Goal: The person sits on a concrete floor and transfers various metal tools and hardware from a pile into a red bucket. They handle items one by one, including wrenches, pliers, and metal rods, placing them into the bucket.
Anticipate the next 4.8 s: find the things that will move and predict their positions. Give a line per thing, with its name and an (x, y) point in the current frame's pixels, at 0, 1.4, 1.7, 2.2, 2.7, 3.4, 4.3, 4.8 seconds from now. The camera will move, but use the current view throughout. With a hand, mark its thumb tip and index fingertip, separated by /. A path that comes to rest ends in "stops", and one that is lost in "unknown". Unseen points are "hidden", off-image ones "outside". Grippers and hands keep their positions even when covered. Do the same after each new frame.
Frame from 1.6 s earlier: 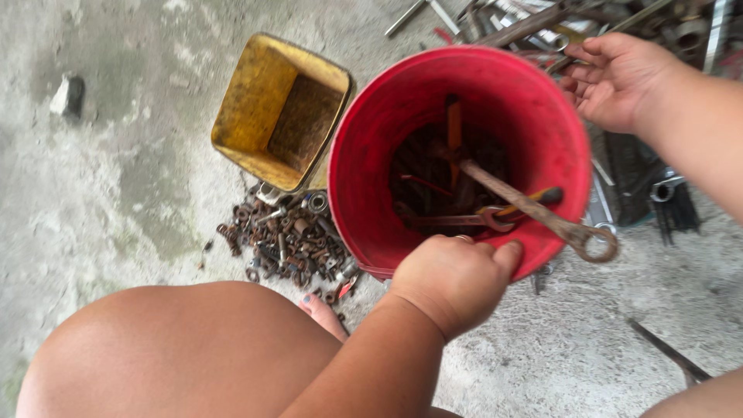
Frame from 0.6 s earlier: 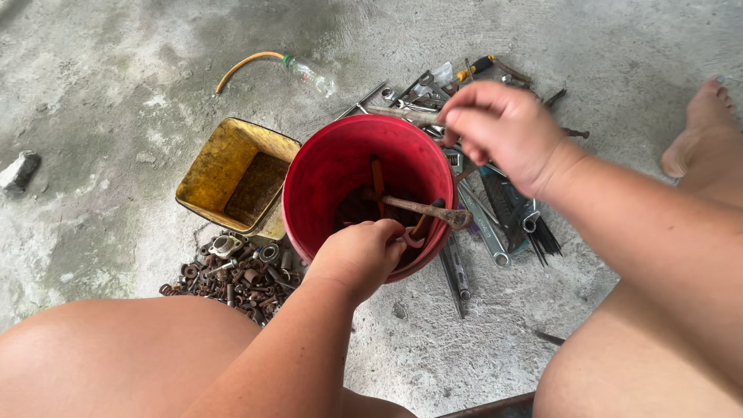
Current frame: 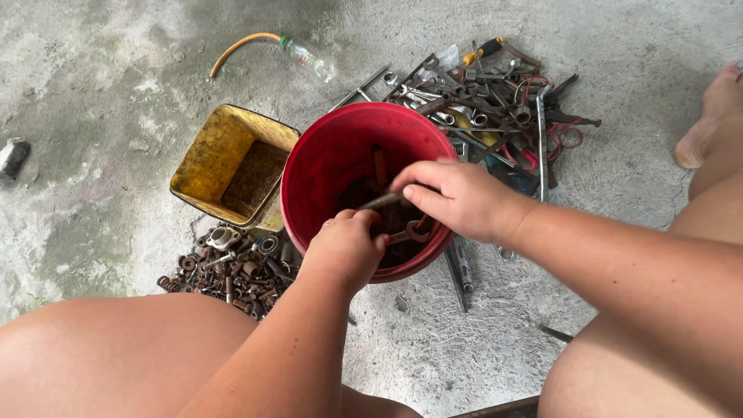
L-shaped hex key: (383, 201) (388, 180) stops
left hand: (385, 239)/(374, 223) (456, 251)/(433, 196) (453, 253)/(430, 196) (438, 262)/(410, 208) (364, 210)/(328, 180) (379, 198)/(327, 153) (406, 199)/(371, 163) (408, 200)/(376, 167)
right hand: (407, 193)/(399, 187) (494, 140)/(495, 118) (501, 148)/(502, 136) (513, 125)/(511, 128) (449, 133)/(443, 143) (506, 131)/(510, 126) (512, 144)/(520, 102) (526, 142)/(554, 138)

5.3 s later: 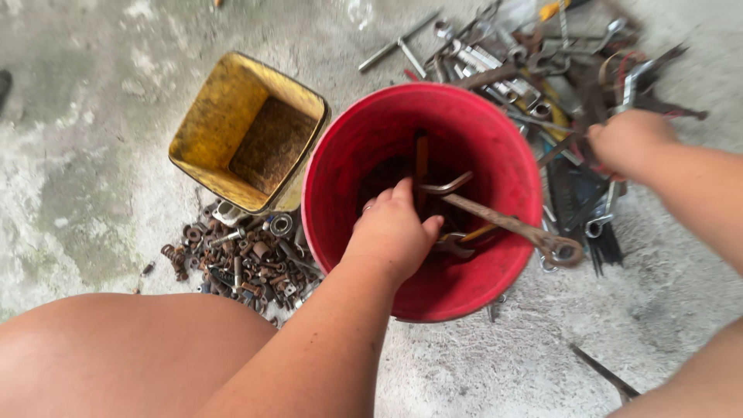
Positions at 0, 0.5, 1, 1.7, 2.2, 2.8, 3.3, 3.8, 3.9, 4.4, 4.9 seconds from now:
silver combination wrench: (594, 107) (570, 103) (516, 85) (438, 228) stops
dark open-end wrench: hidden hidden hidden hidden hidden hidden hidden hidden (583, 124) (572, 133) (533, 140)
left hand: (438, 221)/(403, 177) (430, 256)/(396, 217) (419, 276)/(381, 222) (419, 283)/(381, 239) (440, 265)/(390, 205) (433, 241)/(403, 194) (438, 239)/(415, 206) (441, 241)/(418, 209) (439, 243)/(417, 212) (434, 249)/(413, 217) (432, 274)/(408, 237)
right hand: (593, 131)/(611, 160) (591, 125)/(582, 156) (559, 162)/(540, 189) (599, 162)/(571, 165) (621, 128)/(599, 133) (593, 154)/(594, 140) (560, 147)/(561, 117) (563, 134)/(566, 129) (565, 130)/(571, 125) (590, 133)/(579, 126) (569, 155)/(548, 143)

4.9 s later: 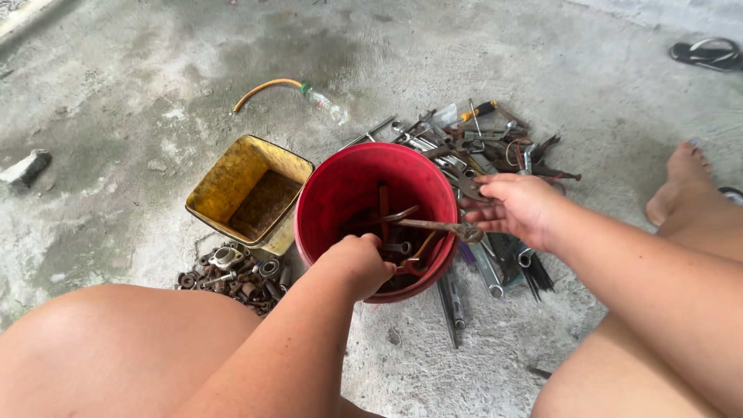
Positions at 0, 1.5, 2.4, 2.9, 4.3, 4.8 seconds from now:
dark open-end wrench: (468, 186) hidden (396, 239) (396, 239) hidden hidden
dark metal socket rod: hidden hidden (535, 189) (518, 169) (393, 222) (365, 218)
left hand: (394, 270)/(377, 249) (398, 257)/(381, 236) (403, 262)/(387, 250) (399, 265)/(383, 247) (379, 273)/(359, 267) (386, 273)/(369, 264)
right hand: (486, 189)/(474, 184) (527, 192)/(527, 185) (535, 211)/(525, 193) (504, 191)/(519, 181) (432, 188)/(425, 213) (482, 157)/(473, 155)

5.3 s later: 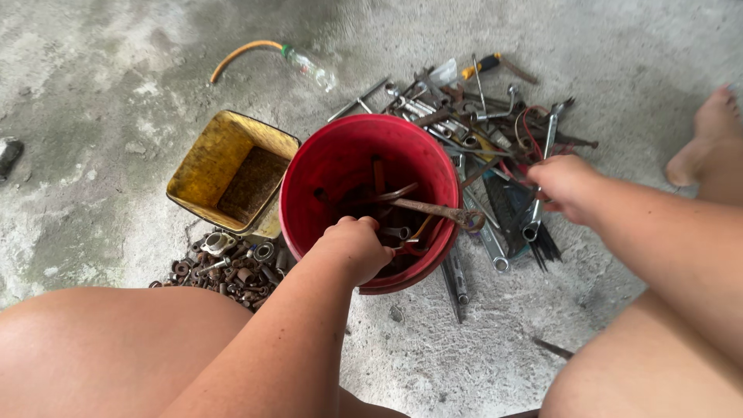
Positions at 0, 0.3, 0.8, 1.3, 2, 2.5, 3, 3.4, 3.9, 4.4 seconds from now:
red-handled screwdriver: hidden hidden hidden hidden hidden hidden hidden (476, 159) (442, 97) (371, 193)
left hand: (393, 254)/(375, 225) (400, 251)/(383, 228) (404, 244)/(387, 230) (404, 244)/(389, 230) (405, 245)/(389, 233) (409, 237)/(395, 226) (410, 232)/(396, 220) (405, 237)/(391, 220) (401, 235)/(385, 215) (395, 239)/(381, 222)
right hand: (528, 176)/(523, 176) (524, 189)/(526, 170) (507, 176)/(503, 158) (497, 176)/(501, 162) (504, 196)/(498, 175) (483, 195)/(470, 166) (476, 186)/(480, 176) (472, 179)/(470, 157) (472, 134)/(468, 121) (424, 183)/(413, 170)

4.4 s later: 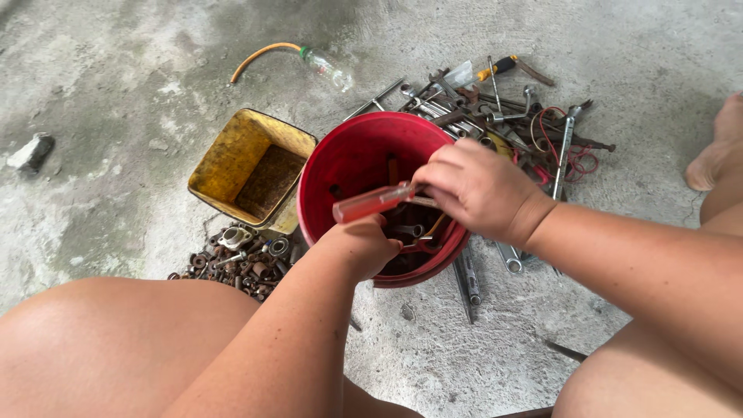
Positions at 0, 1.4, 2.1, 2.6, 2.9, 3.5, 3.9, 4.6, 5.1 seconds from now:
red-handled screwdriver: (377, 202) (402, 193) (375, 182) stops
chrome box-end wrench: hidden hidden hidden hidden (493, 156) (494, 169) (491, 140) (405, 120) (401, 198)
left hand: (401, 248)/(387, 230) (397, 253)/(382, 233) (411, 245)/(396, 226) (420, 237)/(406, 227) (422, 235)/(409, 227) (408, 245)/(392, 232) (402, 254)/(385, 240) (389, 253)/(373, 240) (388, 250)/(371, 237)
right hand: (430, 193)/(419, 179) (444, 187)/(418, 168) (528, 168)/(525, 158) (490, 171)/(484, 151) (493, 171)/(490, 158) (500, 171)/(484, 164) (494, 128)/(480, 139) (466, 139)/(450, 145) (445, 178)/(430, 185)

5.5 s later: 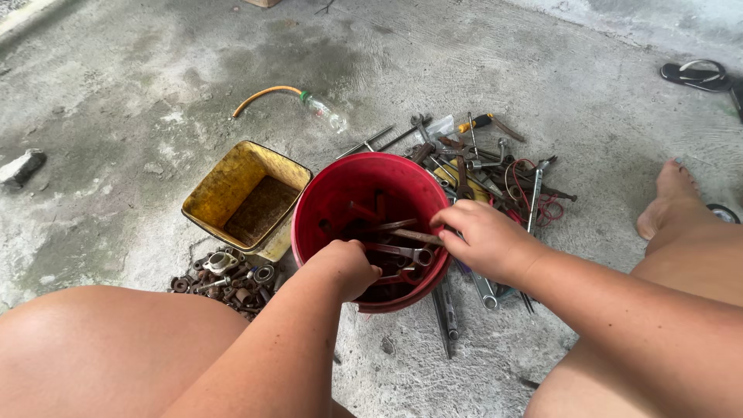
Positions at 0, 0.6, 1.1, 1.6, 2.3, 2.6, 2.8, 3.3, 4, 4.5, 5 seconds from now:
chrome box-end wrench: (401, 251) (401, 251) (405, 250) (414, 256) (421, 259) (421, 258) (421, 258) (420, 261) (422, 262) (416, 252) (412, 259)
left hand: (378, 273)/(361, 261) (387, 273)/(368, 259) (392, 271)/(373, 258) (400, 261)/(387, 246) (405, 249)/(393, 243) (405, 252)/(394, 245) (407, 252)/(394, 245) (405, 253)/(394, 246) (404, 257)/(393, 249) (402, 261)/(392, 253) (391, 265)/(380, 255)
right hand: (442, 235)/(437, 221) (486, 207)/(478, 202) (487, 208)/(481, 203) (488, 202)/(485, 194) (472, 224)/(477, 196) (487, 238)/(491, 221) (480, 225)/(491, 208) (480, 240)/(493, 233) (497, 236)/(503, 233) (496, 235)/(507, 229) (458, 239)/(460, 235)

